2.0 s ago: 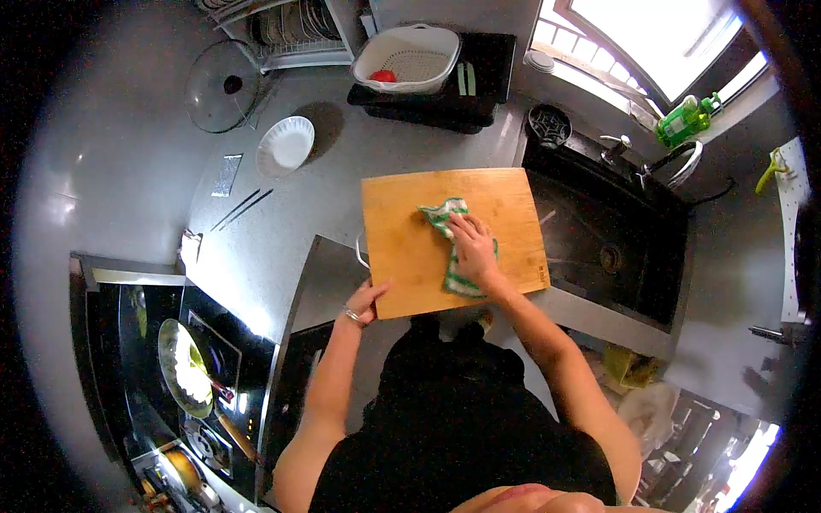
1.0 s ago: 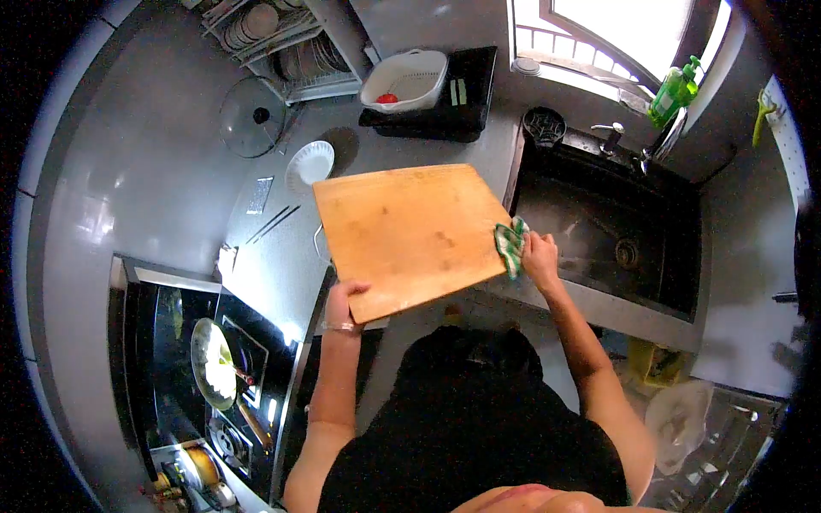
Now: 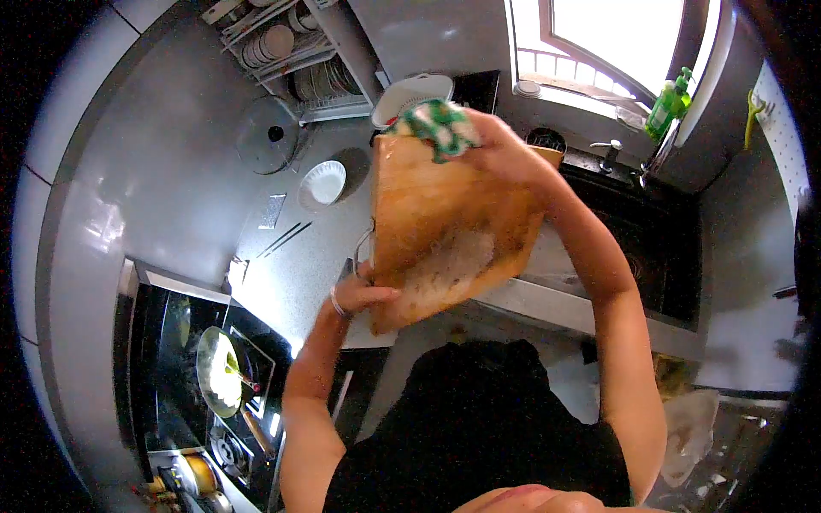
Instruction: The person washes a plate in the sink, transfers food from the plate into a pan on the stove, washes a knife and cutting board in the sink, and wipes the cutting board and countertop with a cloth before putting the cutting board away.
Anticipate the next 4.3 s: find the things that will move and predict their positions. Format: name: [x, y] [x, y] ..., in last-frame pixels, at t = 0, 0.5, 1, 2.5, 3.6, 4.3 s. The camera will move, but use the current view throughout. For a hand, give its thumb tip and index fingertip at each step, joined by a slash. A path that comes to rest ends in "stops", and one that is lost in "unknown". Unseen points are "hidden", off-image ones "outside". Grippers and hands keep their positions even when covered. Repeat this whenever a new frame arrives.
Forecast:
wooden cutting board: [452, 231] [438, 255] [435, 246] [414, 243] [407, 271] [227, 275]
green and white striped cloth: [436, 128] [365, 229] [386, 245] [531, 168] [487, 236] [419, 200]
left hand: [397, 292]/[406, 257] [387, 301]/[393, 284] [357, 266]/[381, 256] [349, 294]/[353, 272] [369, 311]/[373, 297] [195, 302]/[201, 296]
right hand: [448, 155]/[434, 121] [369, 254]/[364, 234] [398, 264]/[392, 247] [547, 153]/[520, 158] [483, 255]/[484, 235] [422, 208]/[421, 197]

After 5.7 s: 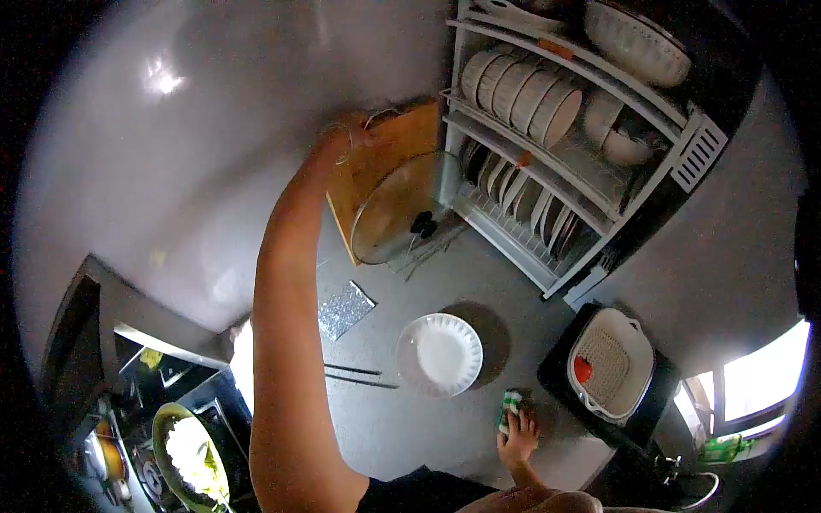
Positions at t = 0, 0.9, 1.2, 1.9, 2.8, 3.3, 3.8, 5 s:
wooden cutting board: [385, 173] [389, 165] [391, 175] [383, 236] stops
green and white striped cloth: [511, 410] [511, 412] [512, 411] [504, 373] [516, 375] [528, 314] [469, 278] [393, 434]
white fluted plate: [440, 355] [440, 355] [440, 355] [440, 355] [440, 355] [439, 354] [433, 343] [433, 311]
left hand: [376, 141]/[367, 129] [367, 122]/[371, 98] [351, 147]/[351, 132] [391, 439]/[394, 426] [421, 435]/[416, 418] [417, 385]/[403, 367] [405, 371]/[391, 359] outside
right hand: [501, 433]/[510, 413] [501, 433]/[512, 413] [503, 433]/[513, 413] [502, 389]/[500, 372] [501, 381]/[520, 367] [515, 318]/[526, 305] [474, 293]/[469, 284] [387, 446]/[377, 435]

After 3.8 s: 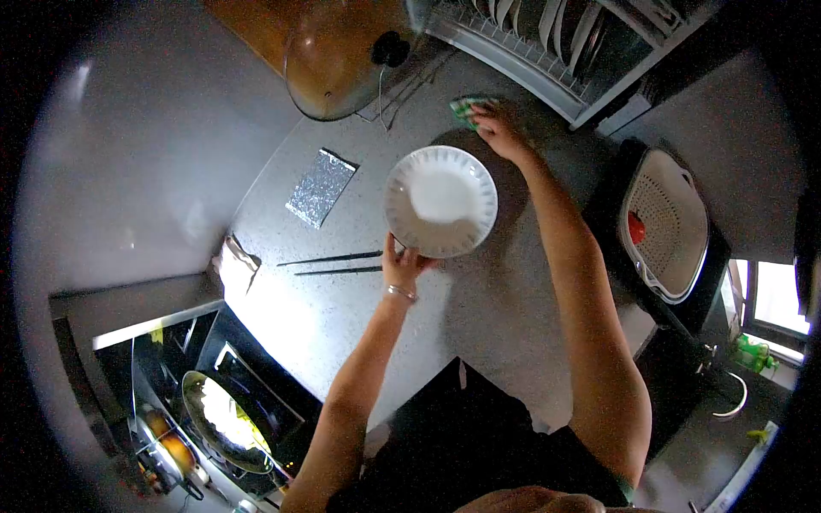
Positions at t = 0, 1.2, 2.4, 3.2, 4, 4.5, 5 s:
green and white striped cloth: [472, 112] [414, 331] [436, 350] [526, 409] [566, 389] [596, 365] [649, 348]
white fluted plate: [440, 201] [433, 162] stops
left hand: [412, 245]/[393, 232] [406, 458]/[394, 446] [375, 496]/[371, 486] [387, 488]/[385, 478] [425, 471]/[425, 459] [455, 449]/[455, 436] [469, 449]/[470, 438]
right hand: [482, 129]/[473, 118] [410, 348]/[396, 337] [426, 363]/[420, 350] [521, 421]/[523, 409] [545, 401]/[559, 387] [583, 373]/[601, 356] [636, 349]/[654, 344]

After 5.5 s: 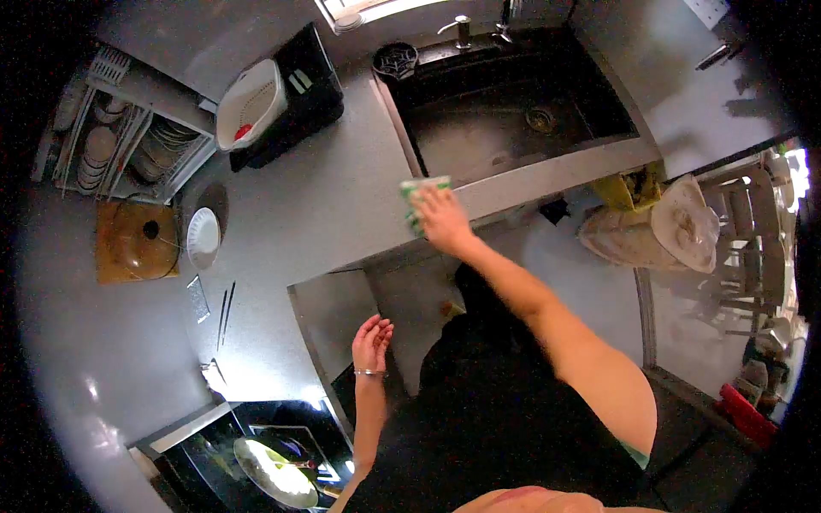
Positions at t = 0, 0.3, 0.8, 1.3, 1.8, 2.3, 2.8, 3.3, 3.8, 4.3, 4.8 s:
green and white striped cloth: [425, 199] [560, 150] [640, 139] [516, 174] [507, 186] [430, 45] [445, 50] [472, 31] [531, 59] [518, 43] [516, 24]
left hand: [375, 327]/[377, 318] [401, 317]/[402, 308] [466, 232]/[467, 227] [453, 238]/[454, 233] [413, 227]/[411, 217] [391, 151]/[376, 137] [391, 148]/[376, 133] stops
right hand: [428, 217]/[423, 194] [552, 161]/[553, 145] [644, 123]/[645, 114] [503, 176]/[496, 168] [533, 194]/[517, 184] [437, 59]/[437, 44] [453, 58]/[449, 47] [477, 42]/[475, 28] [532, 61]/[532, 52] [525, 57]/[516, 50] [516, 32]/[514, 26]

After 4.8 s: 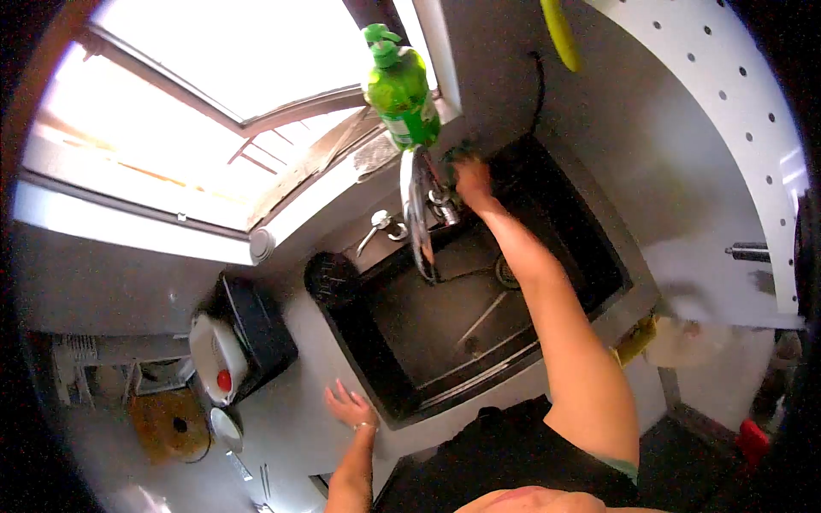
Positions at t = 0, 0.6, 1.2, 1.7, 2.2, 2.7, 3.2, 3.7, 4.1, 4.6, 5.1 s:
green and white striped cloth: [460, 159] [600, 214] [651, 228] [490, 324] [465, 301] [465, 311] [439, 325] [443, 297] [446, 302] [451, 302] [447, 317]
left hand: [353, 394]/[336, 381] [351, 394]/[337, 382] [350, 396]/[335, 385] [397, 367]/[405, 357] [472, 304]/[465, 299] [450, 288]/[440, 286] [422, 310]/[419, 307] [436, 311]/[443, 306] [424, 287]/[438, 281] [422, 290]/[441, 279] [427, 284]/[449, 284]
right hand: [463, 172]/[459, 161] [606, 227]/[607, 210] [662, 250]/[660, 238] [510, 321]/[501, 311] [438, 256]/[436, 244] [447, 290]/[445, 285] [438, 309]/[437, 295] [426, 288]/[429, 282] [411, 323]/[424, 313] [410, 327]/[420, 319] [428, 350]/[431, 345]

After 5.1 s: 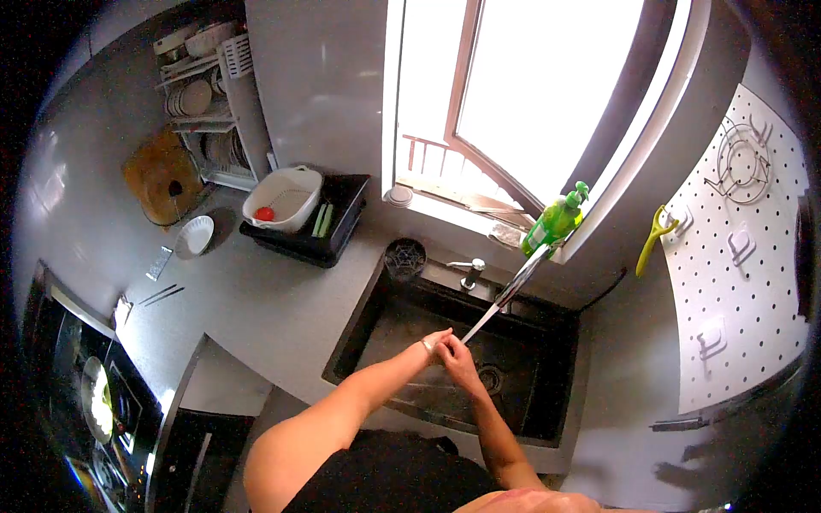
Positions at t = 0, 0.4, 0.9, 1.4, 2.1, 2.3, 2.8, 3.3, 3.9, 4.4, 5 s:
green and white striped cloth: [458, 345] [451, 348] [454, 352] [462, 341] [455, 354] [453, 363] [446, 363] [425, 364] [440, 364] [388, 384] [255, 418]
left hand: [448, 327]/[459, 341] [450, 338]/[460, 350] [462, 358]/[466, 363] [467, 329]/[475, 344] [451, 339]/[471, 342] [459, 352]/[464, 357] [445, 376]/[440, 375] [426, 373]/[413, 371] [428, 354]/[424, 360] [394, 371]/[383, 361] [246, 426]/[244, 407]
right hand: [442, 343]/[442, 345] [469, 324]/[467, 325] [451, 334]/[447, 319] [486, 329]/[487, 327] [473, 329]/[456, 308] [452, 333]/[447, 306] [446, 342]/[442, 337] [459, 354]/[453, 354] [462, 368]/[461, 354] [393, 397]/[389, 380] [264, 415]/[265, 404]

